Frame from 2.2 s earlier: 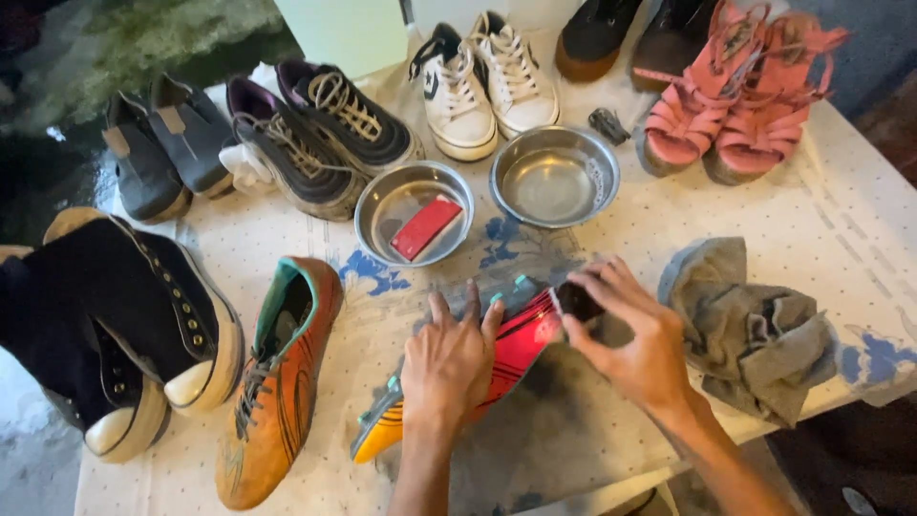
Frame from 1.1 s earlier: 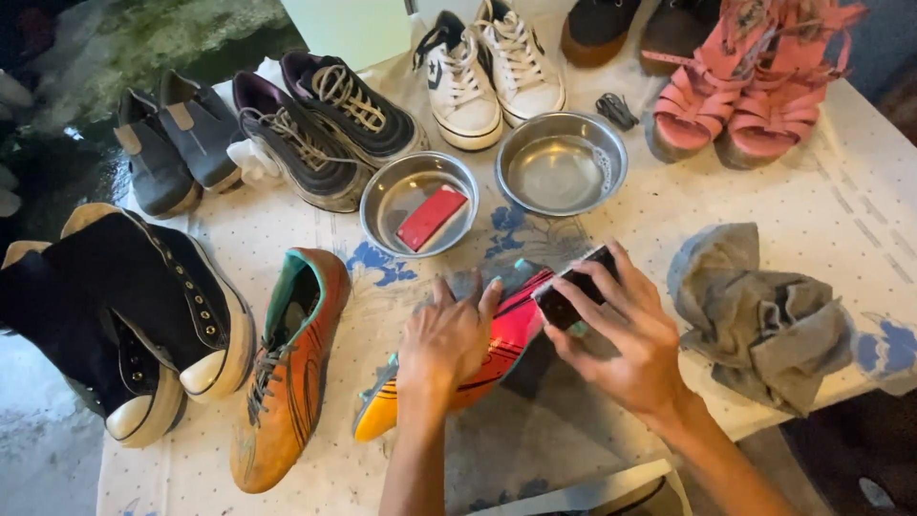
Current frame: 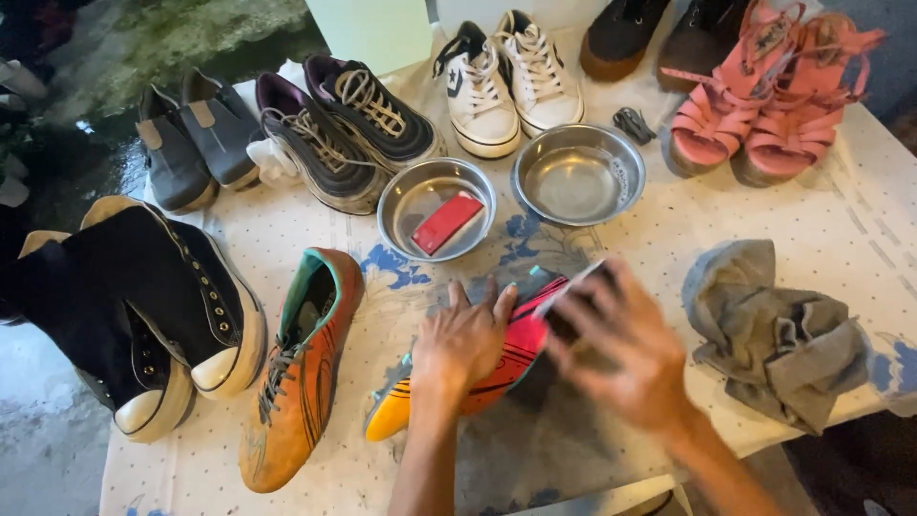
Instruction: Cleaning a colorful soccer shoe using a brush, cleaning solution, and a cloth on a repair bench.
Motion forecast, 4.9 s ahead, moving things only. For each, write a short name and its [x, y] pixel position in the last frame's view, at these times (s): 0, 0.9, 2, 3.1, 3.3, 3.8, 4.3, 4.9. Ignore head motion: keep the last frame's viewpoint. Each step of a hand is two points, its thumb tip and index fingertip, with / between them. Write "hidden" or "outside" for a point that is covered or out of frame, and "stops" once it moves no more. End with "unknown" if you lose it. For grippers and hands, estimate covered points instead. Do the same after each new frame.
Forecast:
pink and yellow soccer shoe: [484, 353] [493, 359] [448, 408] [404, 489] [351, 440] [417, 412] [432, 455] [437, 450]
black scrubbing brush: [582, 301] [589, 292] [500, 457] [429, 475] [378, 437] [442, 474] [434, 499] outside
left hand: [517, 282]/[494, 285] [522, 409]/[495, 324] [500, 462]/[351, 370] [459, 471]/[369, 453] [424, 440]/[307, 402] [479, 433]/[384, 380] [500, 478]/[389, 412] [502, 465]/[388, 403]
right hand: [545, 338]/[550, 308] [578, 302]/[572, 266] outside/[473, 418] [445, 512]/[405, 442] [389, 478]/[354, 407] [440, 502]/[424, 428] outside outside/[429, 462]

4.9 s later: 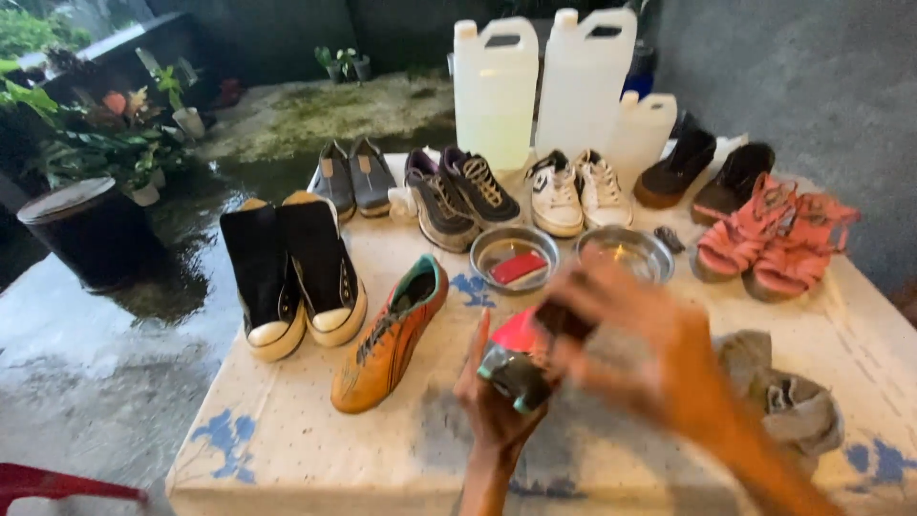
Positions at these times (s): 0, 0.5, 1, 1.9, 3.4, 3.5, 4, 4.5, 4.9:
pink and yellow soccer shoe: [519, 358] [505, 364] [525, 372] [562, 378] [602, 399] [605, 396] [603, 393] [591, 397] [588, 400]
black scrubbing brush: [570, 310] [552, 300] [565, 307] [614, 386] [661, 382] [662, 401] [659, 419] [659, 427] [671, 377]
left hand: [561, 375]/[493, 323] [548, 368]/[499, 351] [564, 373]/[491, 333] [576, 375]/[538, 350] [587, 381]/[598, 368] [592, 381]/[599, 367] [589, 392]/[593, 363] [583, 396]/[564, 361] [611, 418]/[565, 363]
right hand: [556, 348]/[559, 279] [548, 331]/[549, 269] [552, 352]/[549, 286] [619, 425]/[592, 345] [658, 437]/[634, 365] [661, 469]/[627, 390] [655, 467]/[623, 385] [654, 493]/[624, 411] [645, 419]/[640, 366]

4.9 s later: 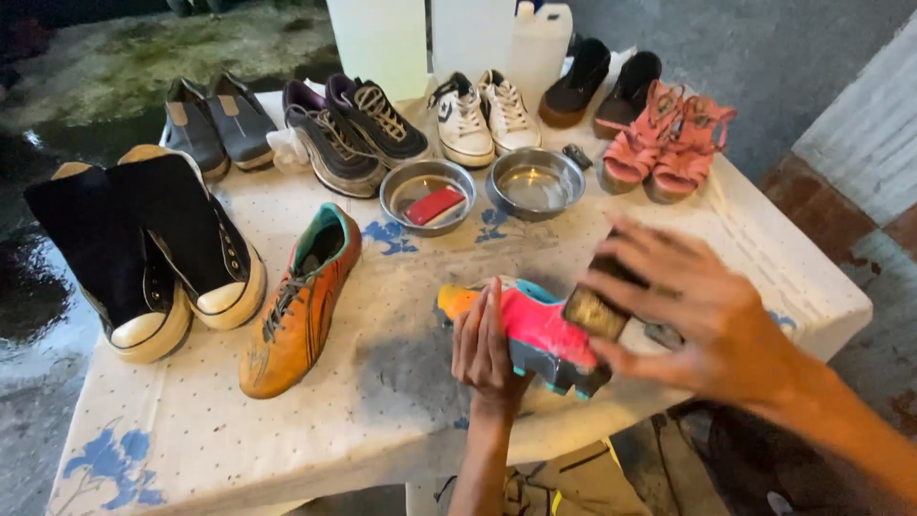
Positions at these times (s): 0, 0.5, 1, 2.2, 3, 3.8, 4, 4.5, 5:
pink and yellow soccer shoe: [524, 330] [513, 333] [502, 331] [517, 333] [529, 335] [532, 342] [544, 355] [536, 354] [510, 337]
black scrubbing brush: [608, 290] [593, 301] [580, 306] [573, 311] [583, 295] [594, 326] [597, 341] [621, 323] [643, 288]
left hand: [550, 343]/[496, 297] [493, 334]/[473, 300] [489, 320]/[457, 308] [499, 326]/[500, 301] [508, 331]/[508, 300] [512, 333]/[510, 309] [518, 338]/[514, 314] [509, 331]/[502, 319] [534, 352]/[541, 336]
right hand: [585, 338]/[576, 285] [589, 337]/[578, 285] [572, 347]/[569, 298] [556, 357]/[542, 297] [562, 343]/[558, 292] [610, 357]/[550, 319] [637, 357]/[566, 342] [645, 370]/[588, 306] [610, 324]/[610, 282]

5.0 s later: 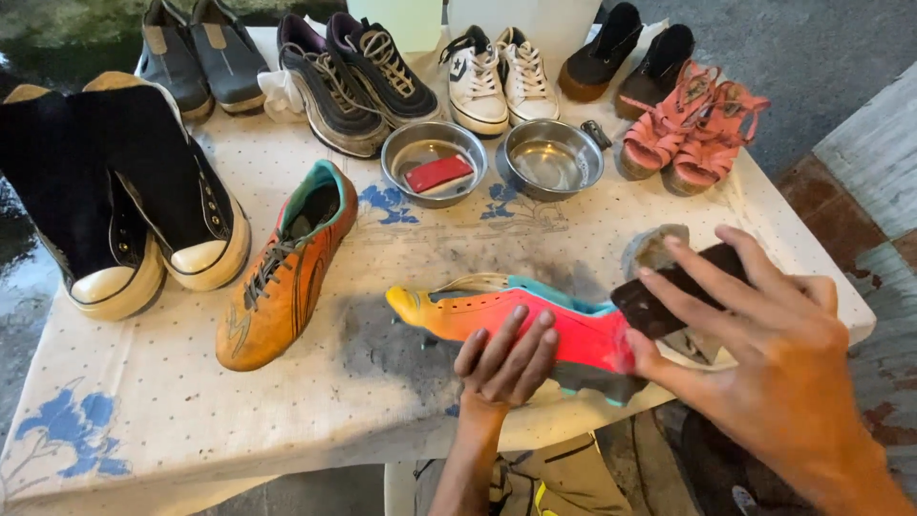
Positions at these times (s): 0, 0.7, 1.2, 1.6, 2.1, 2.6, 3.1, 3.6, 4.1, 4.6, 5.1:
pink and yellow soccer shoe: [519, 330] [507, 319] [511, 321] [508, 316] [516, 335] [516, 343] [525, 338] [537, 318] [526, 289] [522, 289] [498, 272]
black scrubbing brush: [679, 292] [656, 326] [669, 308] [646, 321] [679, 325] [681, 334] [665, 352] [641, 283] [641, 233] [621, 225] [590, 269]
left hand: [544, 348]/[554, 332] [567, 349]/[574, 320] [568, 341]/[578, 319] [569, 344]/[578, 319] [568, 368]/[574, 348] [570, 384]/[573, 366] [540, 367]/[542, 346] [541, 314]/[505, 254] [550, 296]/[482, 218] [560, 313]/[480, 220] [534, 298]/[445, 212]
right hand: [635, 328]/[643, 282] [613, 348]/[632, 302] [617, 329]/[645, 284] [594, 343]/[612, 300] [639, 345]/[657, 299] [665, 368]/[686, 306] [661, 427]/[664, 347] [620, 338]/[643, 253] [602, 288]/[632, 206] [603, 256]/[626, 185] [561, 317]/[605, 229]

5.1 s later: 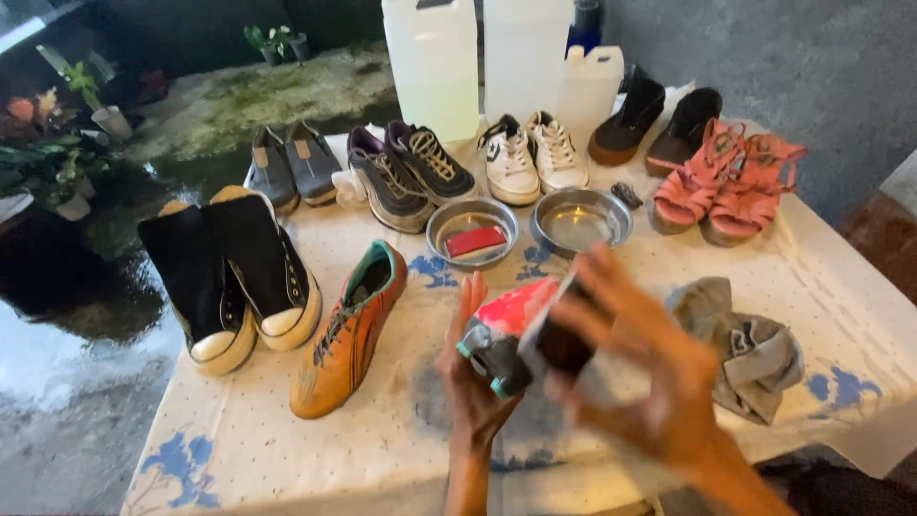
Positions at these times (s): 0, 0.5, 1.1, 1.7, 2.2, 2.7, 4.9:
pink and yellow soccer shoe: [510, 333] [513, 360] [508, 343] [505, 378] [522, 389] [523, 402] hidden
black scrubbing brush: [567, 330] [567, 343] [568, 292] [542, 244] [566, 240] [560, 268] [589, 309]
left hand: [544, 356]/[464, 283] [531, 349]/[469, 306] [552, 360]/[460, 293] [514, 348]/[499, 309] [511, 358]/[560, 364] [491, 344]/[586, 339] unknown
right hand: [550, 371]/[571, 297] [552, 391]/[548, 318] [560, 328]/[562, 258] [530, 296]/[536, 229] [534, 287]/[548, 230] [560, 288]/[559, 240] [580, 349]/[580, 297]

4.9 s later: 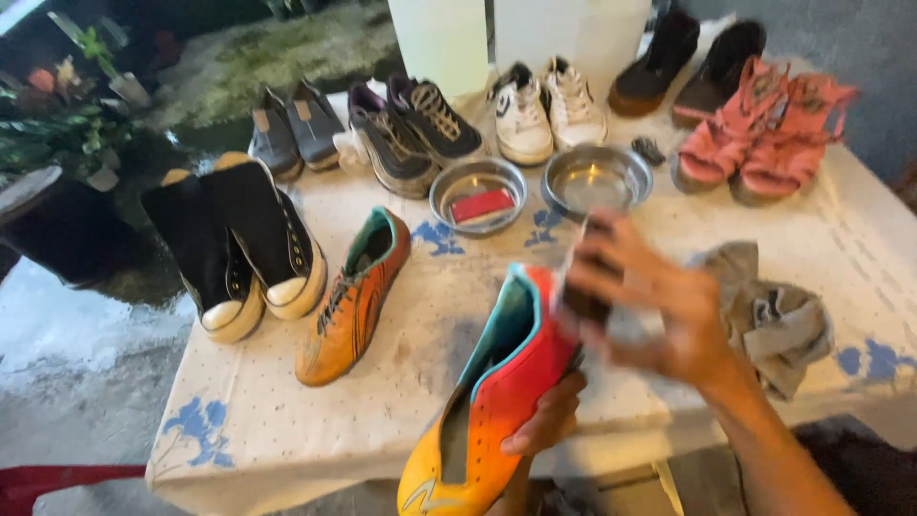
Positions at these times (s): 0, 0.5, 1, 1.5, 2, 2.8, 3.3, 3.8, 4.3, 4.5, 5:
pink and yellow soccer shoe: hidden hidden hidden [568, 337] [552, 327] [532, 320] [527, 300] [531, 289] [543, 295] [540, 300] [524, 334]
black scrubbing brush: [587, 278] [603, 266] [632, 275] [679, 327] [675, 267] [624, 255] [608, 275] [586, 317] [598, 293] [605, 285] [577, 252]
right hand: [578, 321]/[578, 265] [589, 315]/[602, 259] [625, 340]/[639, 275] [681, 423]/[663, 333] [638, 359]/[671, 287] [596, 356]/[612, 264] [575, 352]/[594, 280] [561, 377]/[556, 311] [574, 352]/[550, 280] [591, 344]/[579, 263] [568, 297]/[566, 228]

